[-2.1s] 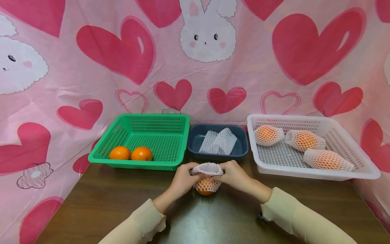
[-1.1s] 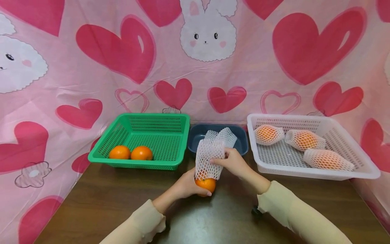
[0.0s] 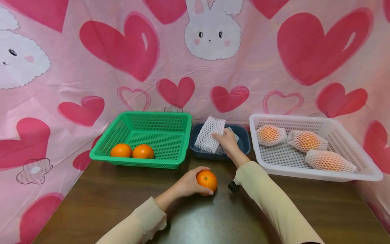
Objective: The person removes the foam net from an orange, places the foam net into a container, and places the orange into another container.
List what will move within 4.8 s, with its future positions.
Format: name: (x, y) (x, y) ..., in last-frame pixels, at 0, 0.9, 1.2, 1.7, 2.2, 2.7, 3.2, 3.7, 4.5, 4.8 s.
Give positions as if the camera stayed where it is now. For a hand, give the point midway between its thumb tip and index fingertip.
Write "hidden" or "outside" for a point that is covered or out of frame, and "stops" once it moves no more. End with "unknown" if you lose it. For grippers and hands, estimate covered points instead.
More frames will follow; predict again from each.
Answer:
orange: (207, 182) (206, 182) (207, 182) (207, 183) (205, 182) (202, 177) (199, 173) (185, 163) (168, 148) (166, 146)
left hand: (212, 181) (212, 182) (211, 181) (211, 181) (210, 179) (208, 173) (205, 168) (190, 156) (171, 141) (168, 139)
right hand: (214, 132) (211, 139) (211, 144) (212, 144) (214, 140) (212, 134) (198, 143) (188, 152) (183, 153) (183, 153)

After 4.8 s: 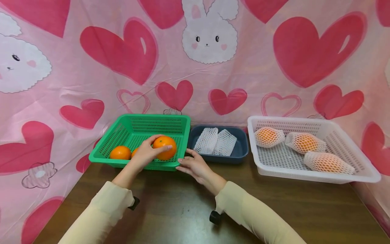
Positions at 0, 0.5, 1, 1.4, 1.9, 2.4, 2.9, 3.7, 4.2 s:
orange: (164, 148) (168, 150) (170, 152) (170, 155) stops
left hand: (167, 142) (170, 145) (172, 148) (172, 154) (173, 154) (172, 153) (173, 150) (177, 144) (186, 146)
right hand: (181, 155) (181, 156) (181, 155) (181, 156) (181, 156) (181, 156) (184, 156) (189, 157) (205, 154)

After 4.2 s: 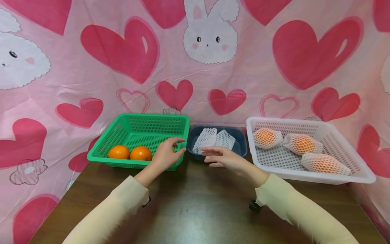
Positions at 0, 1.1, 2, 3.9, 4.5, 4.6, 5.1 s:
orange: (325, 164) (325, 164) (325, 164) (322, 162) (318, 159) (315, 157) (300, 151)
white foam net: (325, 164) (325, 164) (325, 164) (314, 160) (311, 157) (308, 155) (294, 149)
left hand: (185, 146) (221, 152) (243, 156) (258, 156) stops
right hand: (204, 154) (259, 144) (296, 146) (319, 163) (316, 159) (313, 158) (297, 152)

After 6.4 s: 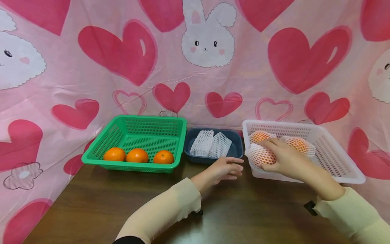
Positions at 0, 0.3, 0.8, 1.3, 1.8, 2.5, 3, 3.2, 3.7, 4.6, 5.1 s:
orange: (264, 157) (257, 159) (240, 164) (227, 173) (217, 176) (215, 181) (217, 182) (217, 183) (217, 185) (208, 183) (209, 185)
white foam net: (261, 156) (253, 157) (236, 163) (224, 172) (215, 174) (214, 179) (216, 180) (217, 180) (218, 183) (210, 179) (209, 182)
left hand: (244, 167) (236, 171) (225, 173) (217, 179) (213, 180) (212, 180) (215, 176) (215, 176) (214, 178) (210, 171) (209, 177)
right hand: (258, 157) (251, 158) (233, 163) (221, 172) (212, 174) (212, 175) (216, 175) (217, 176) (218, 179) (213, 180) (214, 178)

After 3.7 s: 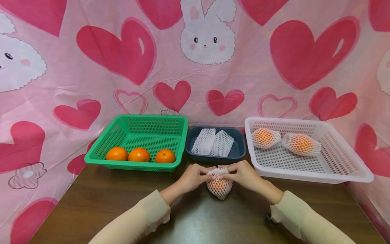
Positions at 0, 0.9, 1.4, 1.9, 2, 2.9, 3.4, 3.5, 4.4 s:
orange: (219, 184) (210, 182) (210, 184) (209, 182) (208, 183) (202, 182) (201, 181) (201, 181) (198, 182)
white foam net: (219, 182) (211, 178) (211, 181) (210, 180) (209, 180) (205, 179) (206, 173) stops
left hand: (216, 177) (212, 170) (211, 176) (207, 173) (208, 172) (202, 174) (203, 168) (205, 170) (204, 179)
right hand: (220, 178) (215, 179) (216, 177) (214, 174) (212, 175) (212, 177) (207, 176) (207, 175) (207, 171)

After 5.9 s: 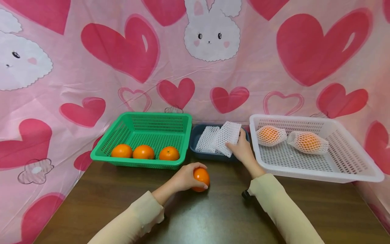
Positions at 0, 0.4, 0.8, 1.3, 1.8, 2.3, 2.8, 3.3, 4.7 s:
orange: (200, 180) (200, 179) (200, 179) (201, 180) (202, 181) (201, 180) (195, 175) (180, 159) (160, 135)
left hand: (208, 178) (208, 179) (208, 179) (209, 179) (209, 179) (210, 177) (204, 171) (187, 154) (162, 128)
right hand: (235, 135) (234, 134) (229, 139) (223, 145) (226, 141) (223, 141) (210, 146) (189, 158) (182, 155)

